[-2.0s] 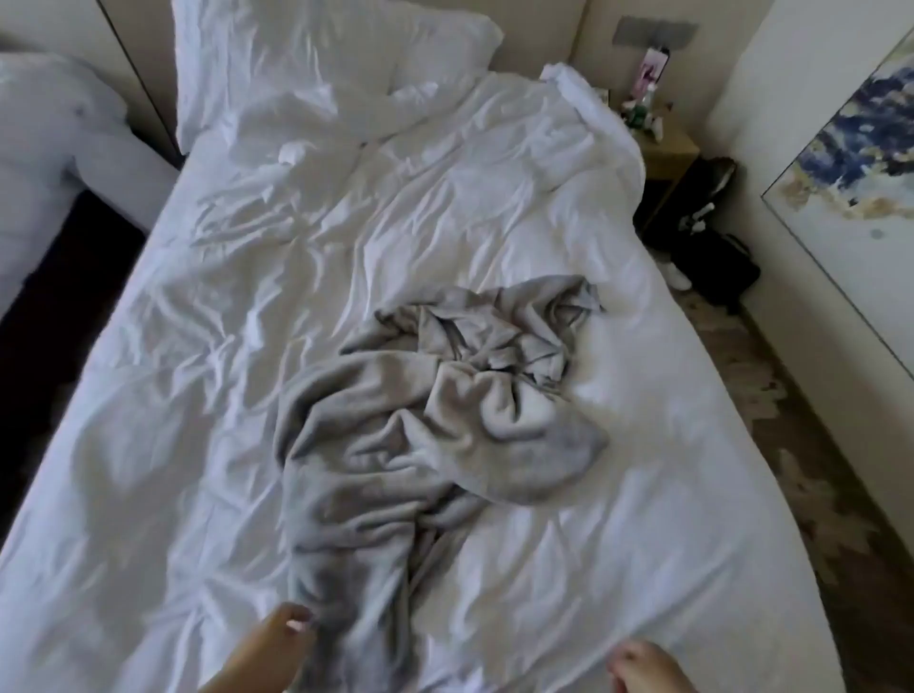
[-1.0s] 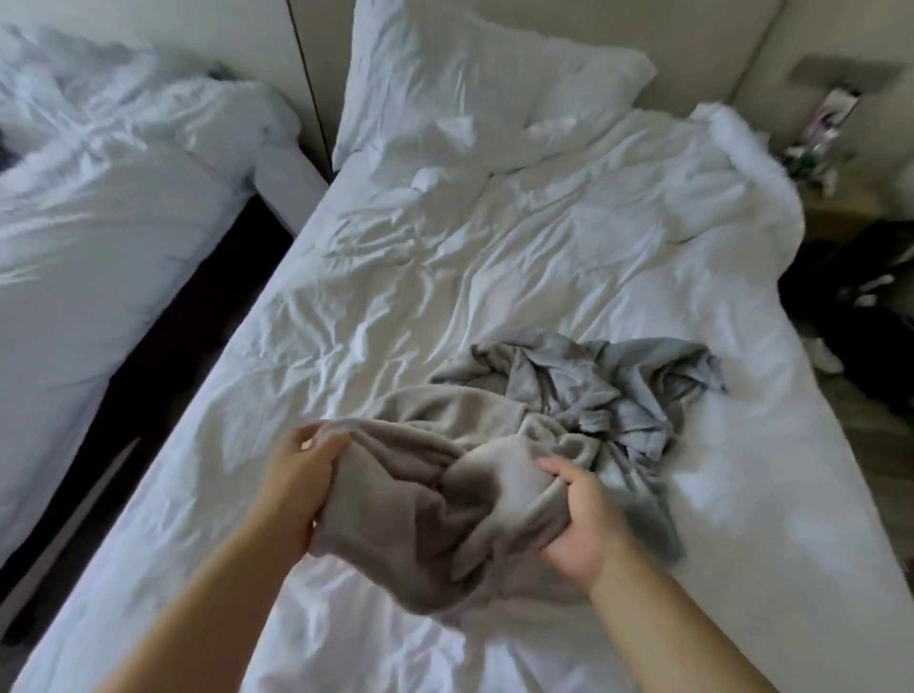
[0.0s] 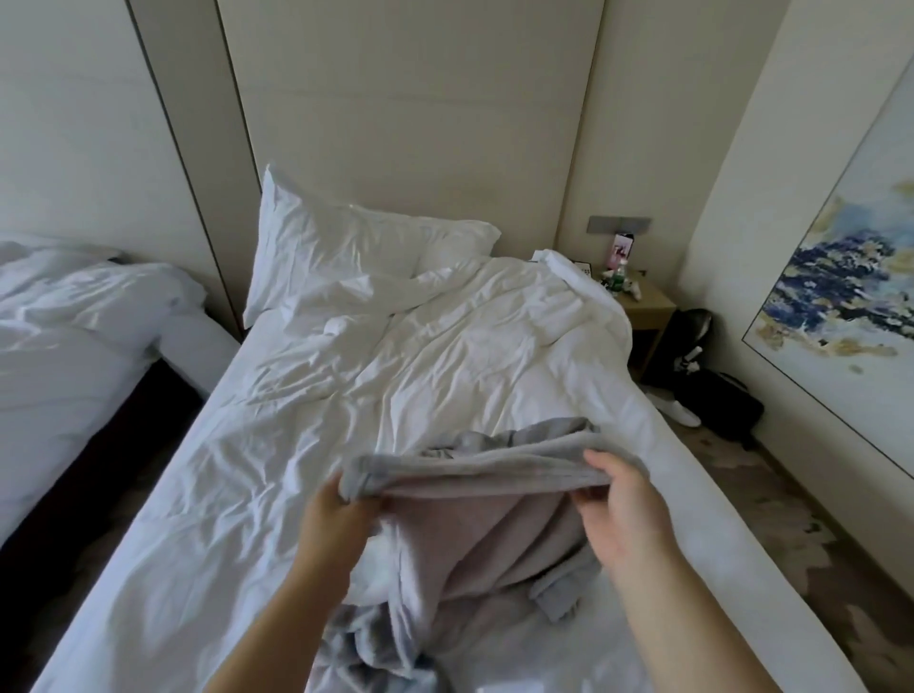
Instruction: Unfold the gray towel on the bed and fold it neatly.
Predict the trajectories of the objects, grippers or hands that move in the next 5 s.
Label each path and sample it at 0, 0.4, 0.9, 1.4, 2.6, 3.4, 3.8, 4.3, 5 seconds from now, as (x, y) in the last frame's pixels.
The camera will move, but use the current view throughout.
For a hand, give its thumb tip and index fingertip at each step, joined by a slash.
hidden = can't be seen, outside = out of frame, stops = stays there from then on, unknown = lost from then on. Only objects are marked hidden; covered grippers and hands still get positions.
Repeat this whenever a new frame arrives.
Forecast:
gray towel: (471, 543) (468, 512) (470, 496) (544, 421) (508, 470) (541, 462) (511, 554) (479, 560) (474, 643)
left hand: (371, 502)/(382, 489) (402, 374)/(426, 372) (492, 426)/(478, 401) (533, 516)/(514, 488) (466, 459)/(463, 432) (461, 435)/(449, 435) (351, 501)/(363, 490) (423, 564)/(414, 500) outside
right hand: (583, 452)/(574, 433) (581, 452)/(593, 436) (538, 333)/(529, 335) (636, 227)/(611, 242) (532, 324)/(538, 334) (659, 312)/(652, 312) (650, 503)/(646, 507) (498, 534)/(517, 508) outside

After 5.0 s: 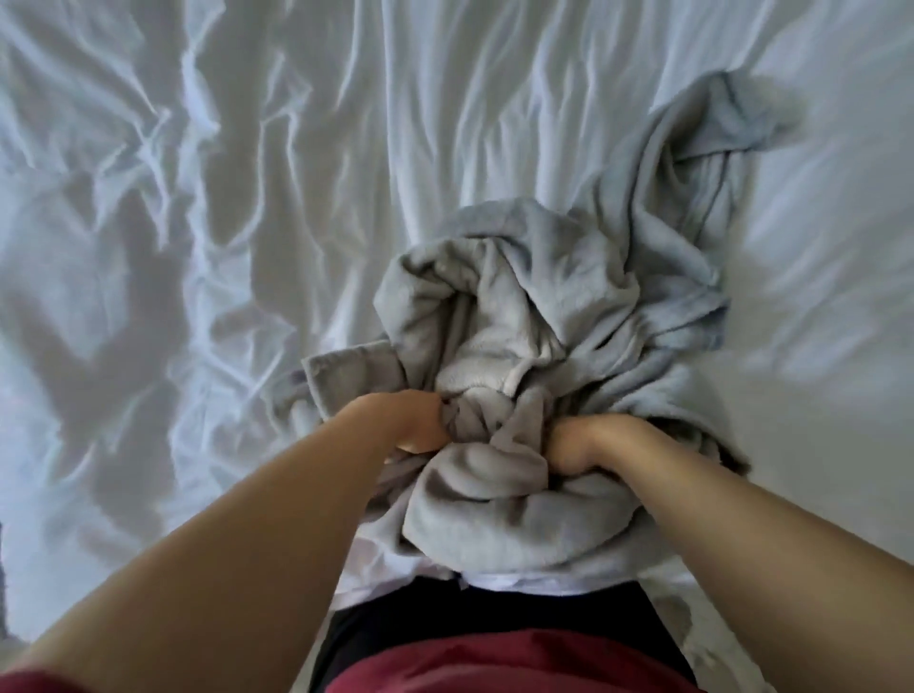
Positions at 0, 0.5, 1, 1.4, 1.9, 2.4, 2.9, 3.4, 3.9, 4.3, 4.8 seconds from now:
gray towel: (528, 357) hidden hidden outside (620, 90) (598, 93) hidden hidden hidden hidden hidden

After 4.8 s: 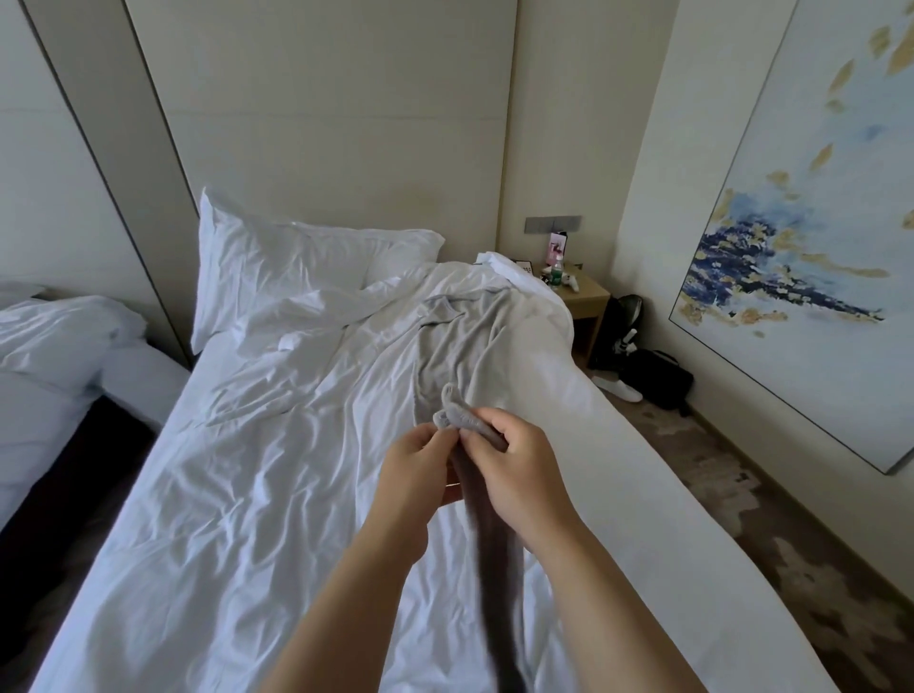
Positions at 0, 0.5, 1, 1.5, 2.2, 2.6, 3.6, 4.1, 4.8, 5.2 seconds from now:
gray towel: (464, 393) (458, 391) (448, 414) (415, 477) (404, 539) (406, 552) (417, 325) outside (392, 508) (367, 567)
left hand: (454, 429)/(474, 443) (434, 424)/(466, 428) (383, 414)/(408, 419) (222, 530)/(239, 519) (214, 689)/(216, 678) (231, 662)/(228, 659) (289, 190)/(297, 198) outside (230, 604)/(222, 632) (180, 671)/(188, 685)
right hand: (465, 424)/(453, 406) (445, 426)/(428, 404) (464, 485)/(456, 460) (561, 506)/(548, 501) (617, 623)/(610, 629) (568, 547)/(552, 533) (590, 154)/(592, 130) outside (574, 541)/(567, 537) (551, 663)/(533, 656)

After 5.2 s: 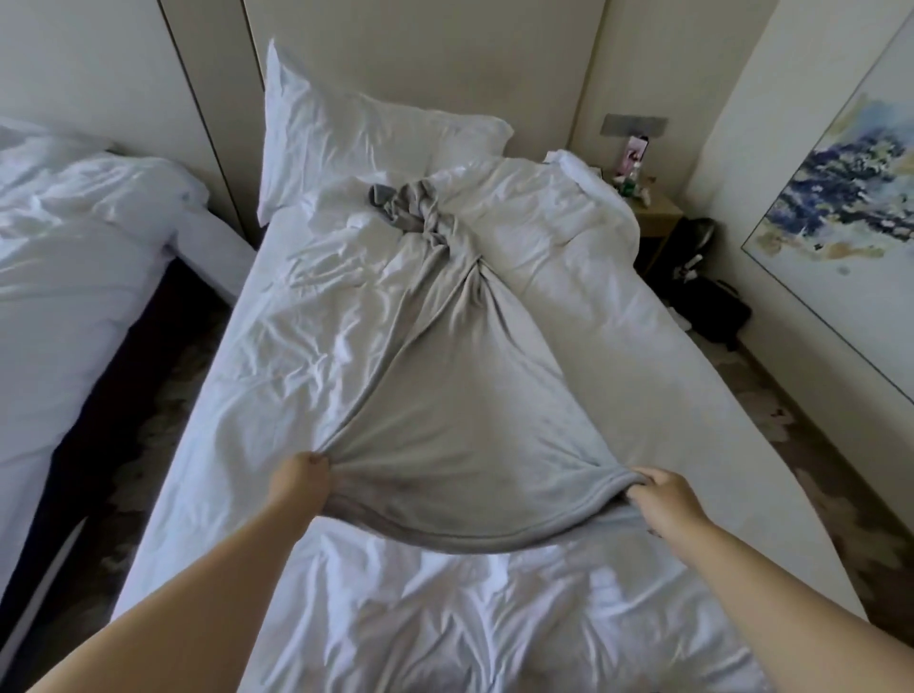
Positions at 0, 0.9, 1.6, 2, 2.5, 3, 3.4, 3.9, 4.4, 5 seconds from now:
gray towel: (464, 407) outside (447, 510) (430, 451) (419, 432) (408, 434) (429, 432) (450, 453) (463, 394) (492, 418)
left hand: (320, 455)/(323, 468) outside (337, 655)/(343, 644) (357, 552)/(358, 556) (330, 552)/(344, 546) (365, 542)/(358, 572) (359, 550)/(362, 550) (399, 440)/(389, 446) (357, 399)/(365, 404) (344, 367)/(343, 377)
right hand: (631, 494)/(615, 488) outside (547, 646)/(549, 660) (413, 501)/(413, 507) (398, 490)/(416, 492) (344, 496)/(338, 495) (459, 476)/(448, 475) (519, 438)/(534, 440) (559, 388)/(545, 401) (636, 361)/(628, 361)

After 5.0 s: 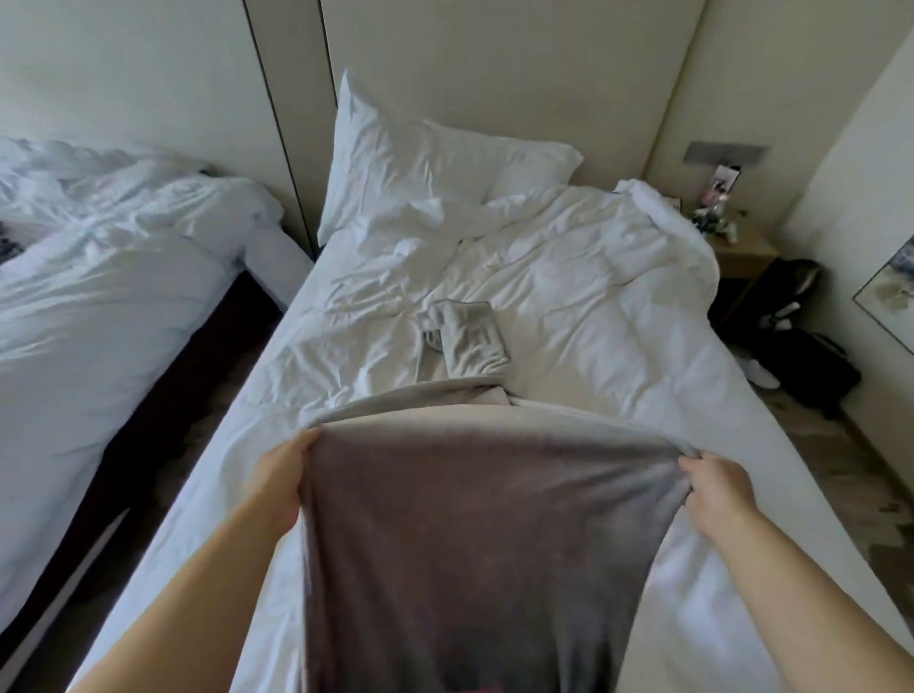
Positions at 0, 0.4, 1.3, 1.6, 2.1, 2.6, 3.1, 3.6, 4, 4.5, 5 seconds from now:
gray towel: (478, 514) (482, 507) (490, 482) (497, 449) (499, 591) (523, 324) (507, 413) (505, 518) (510, 340) (503, 439) (500, 513)
left hand: (325, 428)/(323, 438) (322, 386)/(331, 389) (329, 353)/(337, 346) (326, 364)/(340, 349) (357, 597)/(360, 607) (358, 218)/(363, 181) (407, 365)/(405, 366) (408, 505)/(408, 535) (395, 230)/(404, 224) (404, 414)/(390, 429) (418, 469)/(416, 490)
right hand: (679, 459)/(669, 456) (672, 406)/(663, 404) (659, 366)/(646, 370) (655, 391)/(639, 386) (658, 652)/(651, 646) (686, 153)/(692, 140) (639, 353)/(626, 365) (621, 543)/(608, 551) (690, 223)/(678, 221) (603, 476)/(594, 484) (618, 519)/(602, 533)

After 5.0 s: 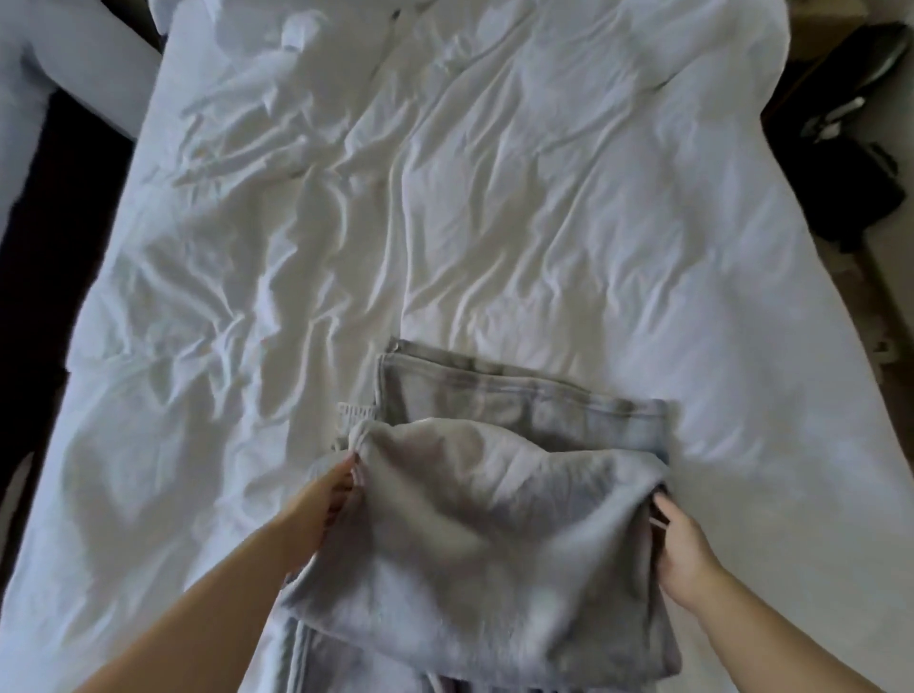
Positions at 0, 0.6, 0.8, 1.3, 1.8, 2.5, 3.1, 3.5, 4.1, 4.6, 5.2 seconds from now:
gray towel: (493, 529) (499, 142) (478, 193) (479, 284) (472, 350) (490, 428) (485, 414) (491, 436) (504, 589) outside hidden
left hand: (365, 458)/(367, 492) outside (369, 53)/(333, 76) (373, 334)/(371, 348) (362, 444)/(365, 455) (275, 364)/(280, 403) (367, 568)/(340, 582) (338, 681)/(336, 663) outside outside outside
right hand: (647, 488)/(623, 503) outside (655, 37)/(652, 70) (586, 366)/(574, 374) (569, 479)/(566, 481) (689, 337)/(680, 347) (638, 583)/(637, 586) outside outside outside outside

